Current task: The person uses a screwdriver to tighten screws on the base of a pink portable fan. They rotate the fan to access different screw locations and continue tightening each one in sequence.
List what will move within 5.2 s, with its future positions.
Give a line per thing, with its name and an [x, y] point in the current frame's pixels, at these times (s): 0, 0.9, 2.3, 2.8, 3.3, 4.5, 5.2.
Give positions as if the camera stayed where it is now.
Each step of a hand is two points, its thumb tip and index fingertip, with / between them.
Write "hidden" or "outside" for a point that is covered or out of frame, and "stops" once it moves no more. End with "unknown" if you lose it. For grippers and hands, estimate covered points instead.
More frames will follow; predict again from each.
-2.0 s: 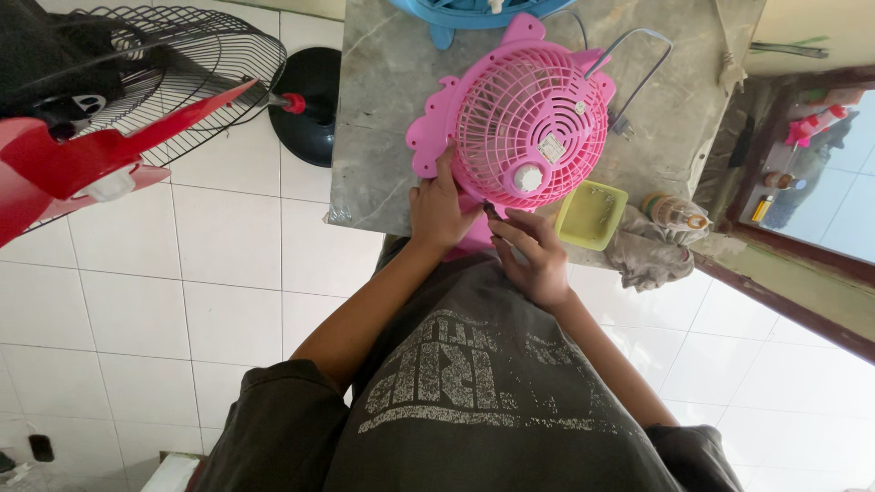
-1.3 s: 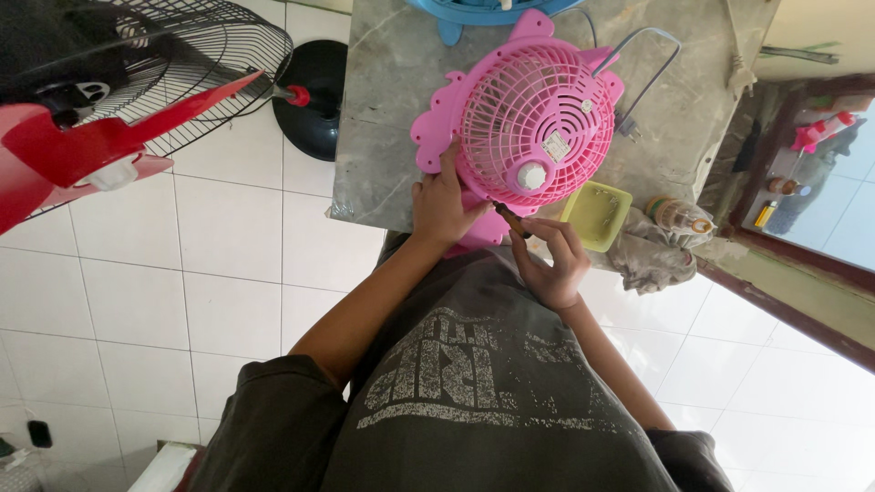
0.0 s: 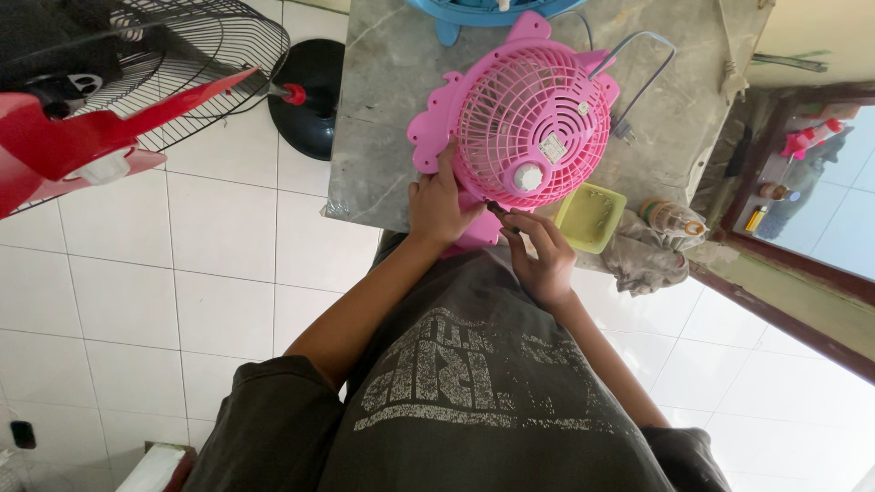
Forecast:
left hand: [482, 210]/[449, 138] [483, 210]/[448, 138] [481, 206]/[449, 140] [483, 209]/[449, 143] [482, 208]/[449, 141] [471, 206]/[467, 185] [481, 211]/[480, 198]
right hand: [508, 229]/[512, 218] [500, 231]/[505, 219] [489, 233]/[504, 217] [510, 232]/[508, 222] [498, 227]/[505, 217] [504, 236]/[502, 231] [506, 227]/[523, 210]

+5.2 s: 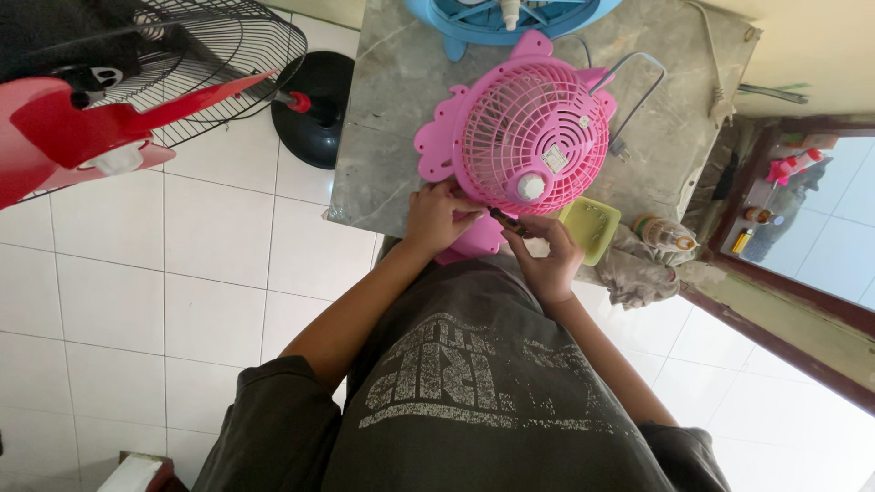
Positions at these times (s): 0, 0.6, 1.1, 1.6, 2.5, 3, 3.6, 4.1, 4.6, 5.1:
pink portable fan: [517, 142] [517, 143] [514, 142] [520, 144] [510, 151] [523, 153] stops
small dark screwdriver: [509, 224] [504, 225] [503, 225] [508, 223] [511, 229] [508, 231] [512, 242] [514, 239] [517, 240] [517, 246]
left hand: [481, 218]/[481, 206] [477, 215]/[477, 205] [478, 213]/[474, 205] [472, 208]/[461, 202] [434, 150]/[443, 156] [459, 136]/[445, 137] [469, 158]/[438, 145] [476, 157]/[459, 136] stops
right hand: [507, 233]/[524, 217] [509, 243]/[505, 228] [515, 240]/[506, 229] [514, 235]/[511, 217] [519, 232]/[504, 222] [520, 235]/[510, 226] [516, 243]/[503, 243] [530, 235]/[524, 244] [516, 244]/[532, 235] [520, 264]/[534, 254]

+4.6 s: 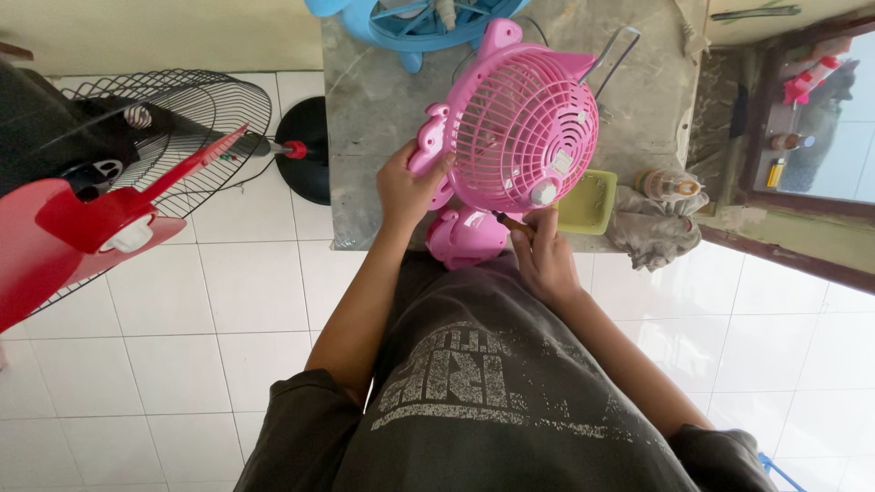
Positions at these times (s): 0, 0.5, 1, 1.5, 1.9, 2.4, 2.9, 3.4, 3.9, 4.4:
pink portable fan: [506, 141] [506, 142] [505, 141] [500, 139] [500, 139] [502, 142] [501, 140] [501, 142] [493, 141] [484, 141]
left hand: [453, 155]/[435, 143] [452, 156]/[433, 144] [451, 155]/[433, 142] [446, 151]/[428, 141] [446, 152]/[425, 139] [448, 154]/[427, 141] [447, 153]/[425, 143] [446, 155]/[422, 145] [436, 152]/[414, 138] [423, 150]/[405, 141]
right hand: [514, 230]/[528, 218] [524, 248]/[535, 236] [529, 247]/[534, 232] [515, 250]/[517, 231] [519, 247]/[525, 229] [528, 249]/[533, 237] [528, 250]/[529, 242] [519, 247]/[521, 227] [527, 244]/[523, 226] [532, 246]/[536, 226]

